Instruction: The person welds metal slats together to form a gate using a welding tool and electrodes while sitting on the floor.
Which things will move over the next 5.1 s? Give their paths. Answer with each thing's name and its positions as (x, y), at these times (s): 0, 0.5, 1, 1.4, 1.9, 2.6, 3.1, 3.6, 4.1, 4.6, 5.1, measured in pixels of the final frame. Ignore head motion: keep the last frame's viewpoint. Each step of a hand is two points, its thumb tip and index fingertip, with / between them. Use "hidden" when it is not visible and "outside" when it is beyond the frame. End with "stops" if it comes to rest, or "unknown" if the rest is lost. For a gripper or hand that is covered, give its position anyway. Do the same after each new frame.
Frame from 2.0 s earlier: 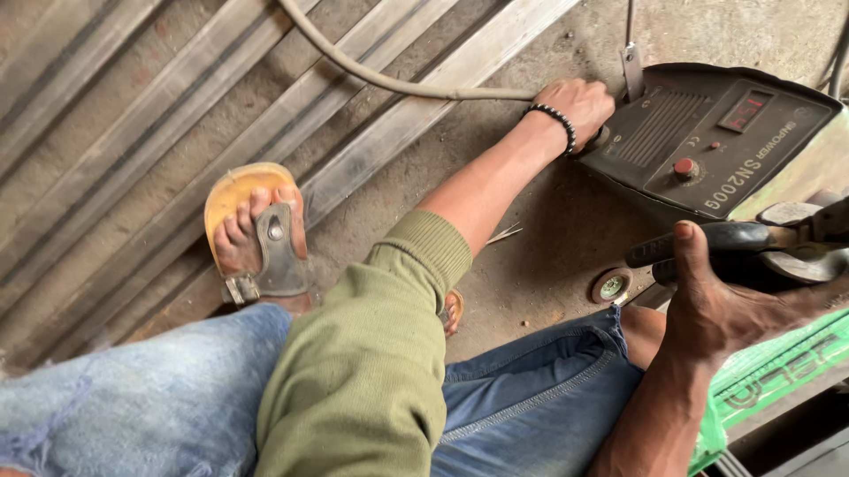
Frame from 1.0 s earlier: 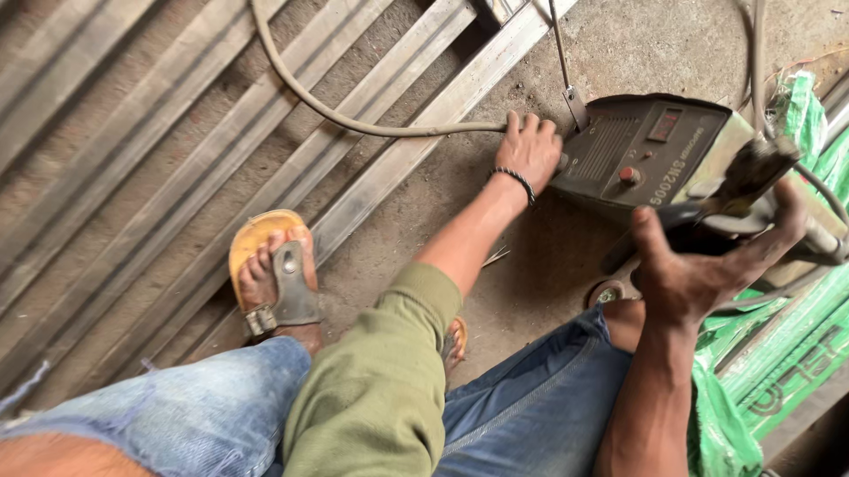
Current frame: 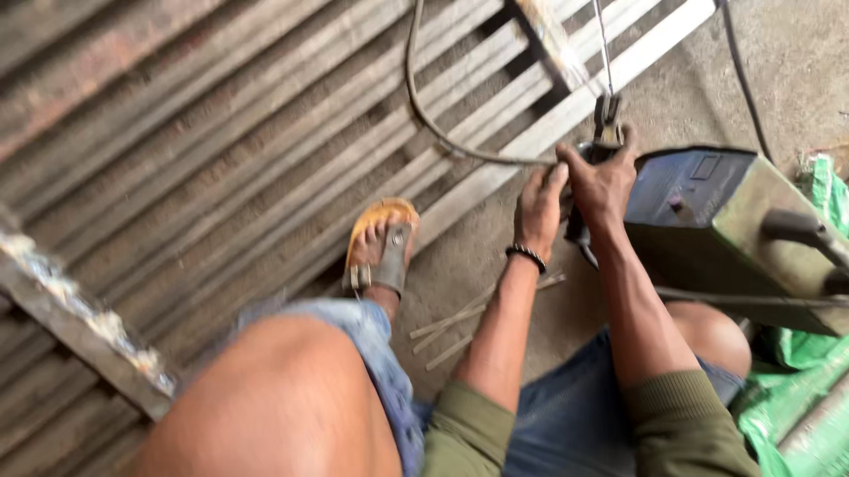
black electrode holder with welding rod: (597, 148) (593, 150) (566, 162) (564, 164) stops
left hand: (558, 166)/(567, 169) (552, 166)/(564, 174) (525, 182)/(545, 188) (524, 182)/(543, 189) (525, 183)/(546, 189) (525, 183)/(547, 189) (524, 183)/(542, 192) (525, 182)/(544, 192) (524, 182)/(546, 193) (526, 182)/(547, 192) (524, 183)/(542, 198)
right hand: (561, 143)/(634, 118) (559, 155)/(634, 121) (531, 186)/(592, 119) (531, 187)/(591, 120) stops

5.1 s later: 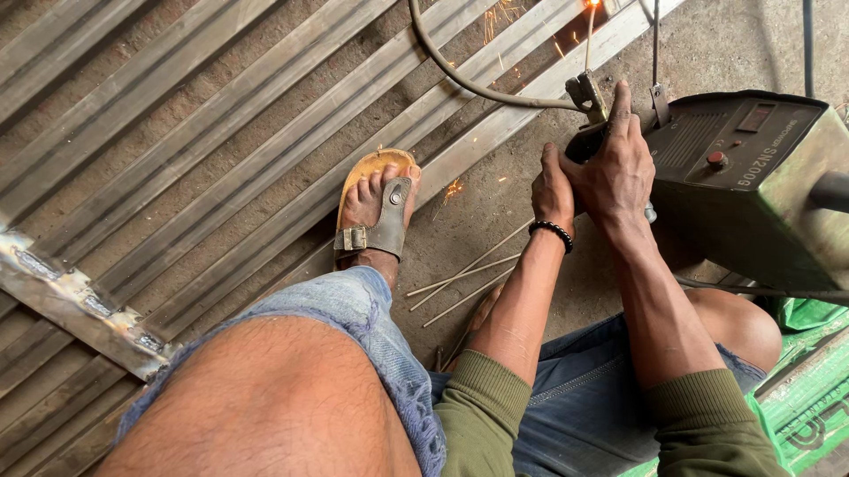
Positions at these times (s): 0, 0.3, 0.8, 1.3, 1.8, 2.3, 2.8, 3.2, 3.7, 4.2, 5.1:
black electrode holder with welding rod: (589, 130) (590, 129) (592, 128) (602, 140) (654, 126) (661, 122) (660, 124) (654, 125) (663, 120) (662, 117) (667, 113)
left hand: (546, 145)/(560, 161) (546, 145)/(561, 158) (546, 143)/(569, 152) (554, 147)/(566, 155) (600, 125)/(614, 145) (619, 122)/(614, 122) (622, 123)/(614, 123) (614, 122)/(613, 129) (622, 123)/(613, 127) (630, 121)/(618, 123) (633, 118)/(614, 117)
right hand: (552, 152)/(633, 80) (552, 152)/(633, 81) (554, 151)/(635, 81) (562, 155)/(653, 102) (618, 127)/(706, 102) (620, 121)/(719, 99) (619, 121)/(714, 109) (612, 124)/(707, 107) (618, 123)/(723, 106) (619, 121)/(727, 97) (616, 118)/(720, 98)

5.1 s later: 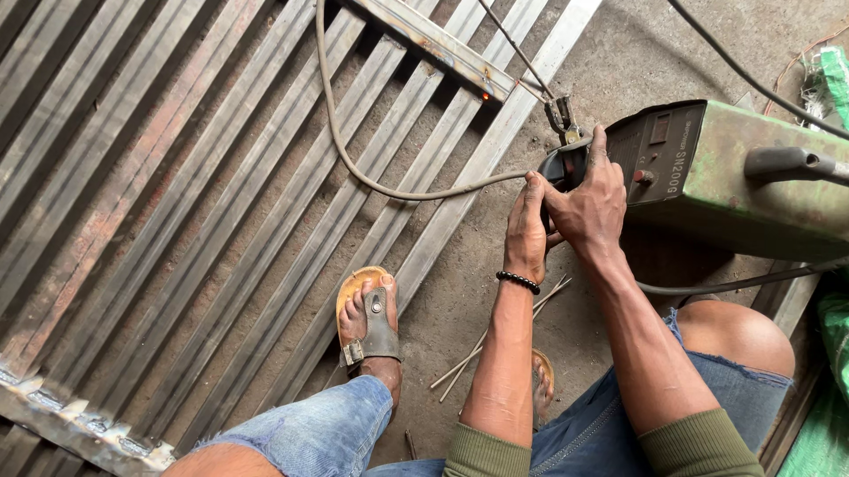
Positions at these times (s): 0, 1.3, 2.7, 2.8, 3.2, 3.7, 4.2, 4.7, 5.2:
left hand: (531, 182)/(535, 173) (529, 183)/(534, 175) (528, 182)/(540, 176) (528, 183)/(541, 176) (528, 181)/(537, 172) (525, 180)/(551, 179) (524, 180)/(549, 180) (526, 178)/(543, 173) (524, 178)/(542, 173)

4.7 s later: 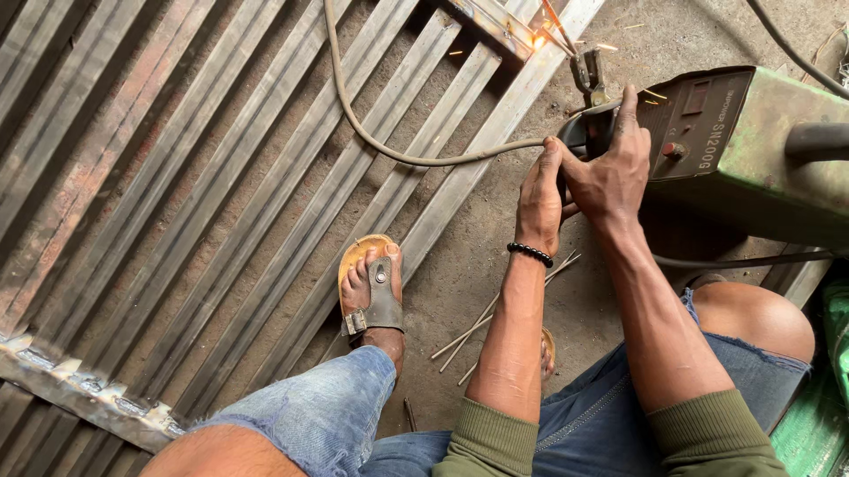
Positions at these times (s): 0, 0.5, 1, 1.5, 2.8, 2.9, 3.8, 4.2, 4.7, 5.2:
left hand: (549, 146)/(564, 142) (546, 146)/(563, 142) (545, 145)/(569, 145) (545, 143)/(567, 143) (545, 144)/(573, 146) (546, 144)/(573, 144) (545, 145)/(572, 148) (545, 145)/(569, 145) (542, 145)/(569, 161) (542, 145)/(569, 160)

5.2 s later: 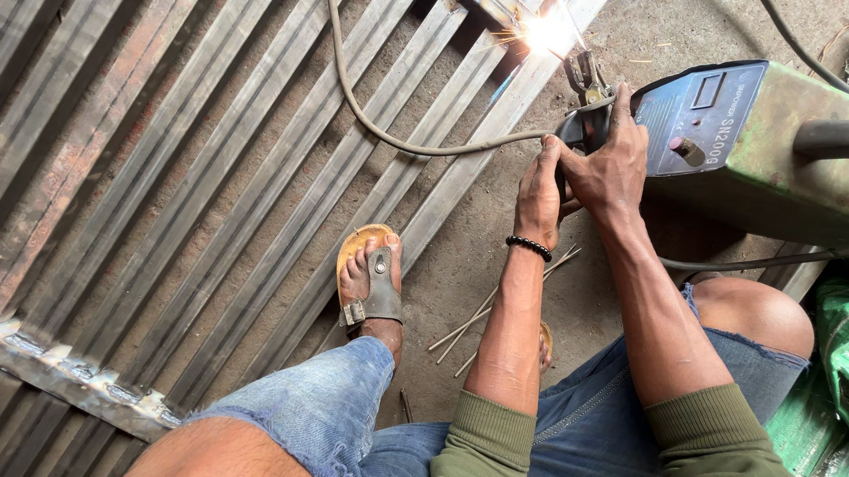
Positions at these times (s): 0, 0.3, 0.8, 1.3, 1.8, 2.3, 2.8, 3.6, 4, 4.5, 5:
left hand: (547, 141)/(574, 157) (548, 142)/(572, 145) (547, 139)/(573, 147) (546, 139)/(569, 140) (546, 140)/(568, 141) (544, 138)/(570, 143) (543, 138)/(570, 144) (542, 139)/(565, 141) (543, 138)/(570, 146) (544, 139)/(568, 152) (542, 138)/(558, 140)

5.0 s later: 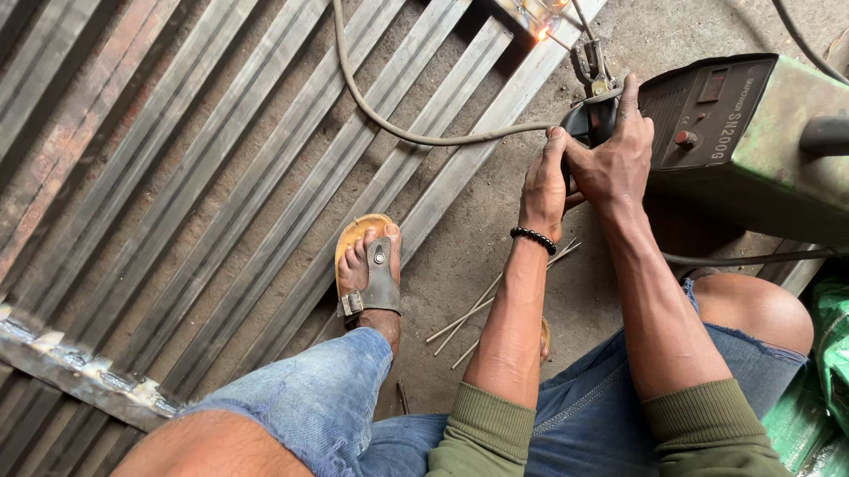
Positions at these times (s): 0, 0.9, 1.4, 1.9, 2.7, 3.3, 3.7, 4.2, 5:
black electrode holder with welding rod: (597, 109) (594, 111) (624, 139) (609, 110) (602, 106) (603, 104) (608, 98) stops
left hand: (552, 132)/(568, 136) (550, 135)/(572, 140) (534, 135)/(558, 147) (554, 130)/(576, 127) stops
right hand: (555, 135)/(642, 78) (550, 134)/(633, 81) (622, 97)/(626, 95) (567, 117)/(660, 71) (559, 119)/(650, 70) (558, 121)/(647, 71) (563, 119)/(658, 64) (556, 120)/(644, 67) (561, 117)/(650, 62)

